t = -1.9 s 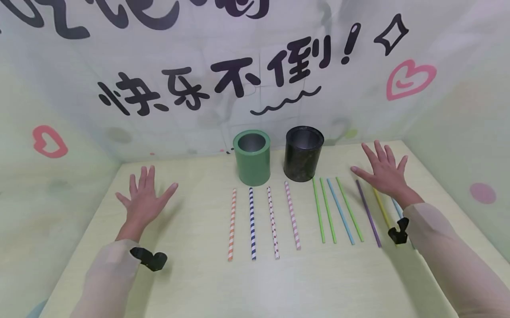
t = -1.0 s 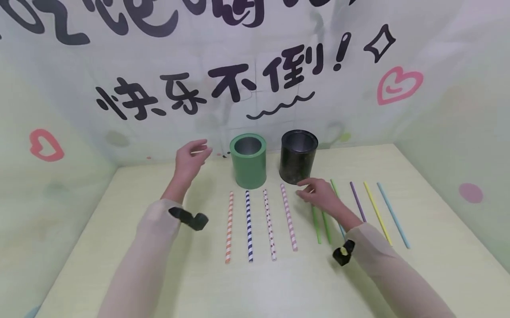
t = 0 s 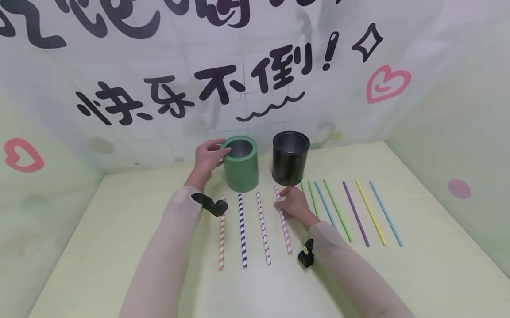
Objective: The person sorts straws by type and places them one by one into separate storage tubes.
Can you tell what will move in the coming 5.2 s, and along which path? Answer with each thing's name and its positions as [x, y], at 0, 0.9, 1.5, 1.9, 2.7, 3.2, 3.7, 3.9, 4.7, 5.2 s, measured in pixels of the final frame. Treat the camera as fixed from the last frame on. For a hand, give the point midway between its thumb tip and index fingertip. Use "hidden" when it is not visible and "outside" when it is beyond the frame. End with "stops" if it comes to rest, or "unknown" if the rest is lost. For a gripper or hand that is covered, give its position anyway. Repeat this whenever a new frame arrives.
pink and white striped straw: [283, 220] [278, 213] [268, 175] [255, 140] [234, 120] [235, 143] [234, 145] [234, 146] [232, 144] [238, 144]
right hand: [271, 200] [262, 189] [252, 155] [242, 116] [223, 101] [227, 129] [226, 138] [226, 140] [225, 142] [231, 138]

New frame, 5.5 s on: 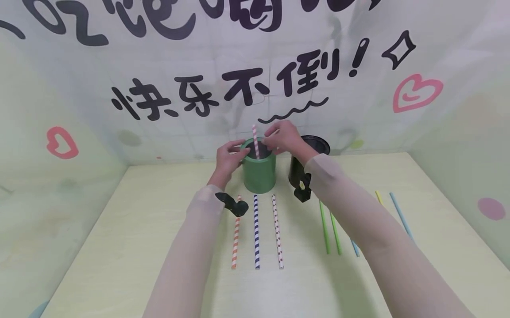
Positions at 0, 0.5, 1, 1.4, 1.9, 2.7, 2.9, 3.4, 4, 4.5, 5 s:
white straw with red dots: [277, 231] [277, 231] [277, 231] [277, 231] [277, 231] [276, 232] [276, 232] [277, 225] [277, 208] [275, 182] [273, 150]
right hand: [257, 140] [263, 162] [268, 186] [268, 195] [266, 198] [265, 199] [265, 199] [265, 190] [266, 172] [266, 148] [264, 115]

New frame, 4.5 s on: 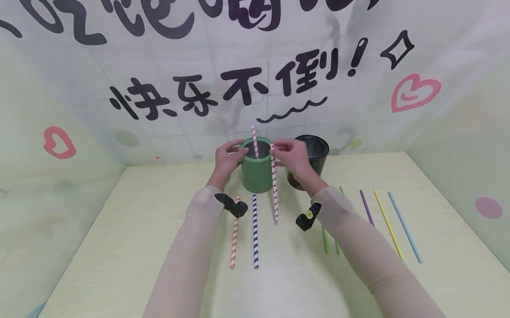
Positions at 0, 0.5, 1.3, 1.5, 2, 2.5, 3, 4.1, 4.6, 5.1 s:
white straw with red dots: [274, 182] [272, 149] [265, 117] [265, 124] [266, 134] [263, 141] [261, 143] stops
right hand: [265, 148] [263, 115] [257, 80] [257, 89] [256, 105] [253, 119] [252, 129] [254, 128] [258, 144] [253, 174]

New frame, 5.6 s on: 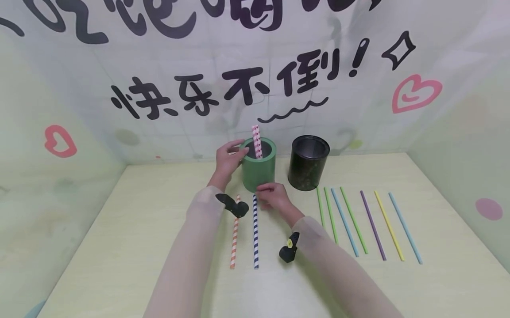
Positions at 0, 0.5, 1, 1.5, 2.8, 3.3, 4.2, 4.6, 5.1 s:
navy and white striped straw: [256, 231] [256, 231] [256, 231] [260, 231] [264, 216] [266, 195] [268, 133] [266, 115] [268, 133]
right hand: [249, 191] [247, 195] [246, 197] [248, 198] [253, 179] [254, 155] [260, 95] [261, 79] [262, 104]

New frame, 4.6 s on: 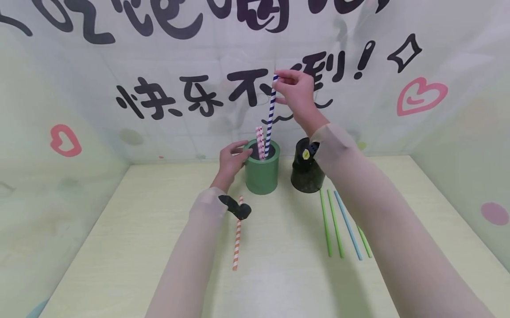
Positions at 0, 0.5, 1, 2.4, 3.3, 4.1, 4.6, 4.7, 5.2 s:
navy and white striped straw: [271, 117] [273, 134] [270, 141] [265, 144] stops
right hand: [266, 80] [267, 105] [261, 121] [259, 129] [260, 158] [247, 188] [236, 197] stops

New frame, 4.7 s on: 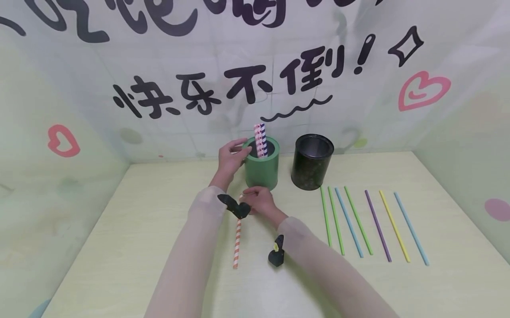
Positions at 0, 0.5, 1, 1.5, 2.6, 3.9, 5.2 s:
orange and white striped straw: [238, 231] [238, 231] [238, 231] [241, 233] [252, 228] [272, 184] [274, 113]
right hand: [234, 197] [233, 198] [234, 198] [235, 200] [241, 192] [260, 147] [269, 77]

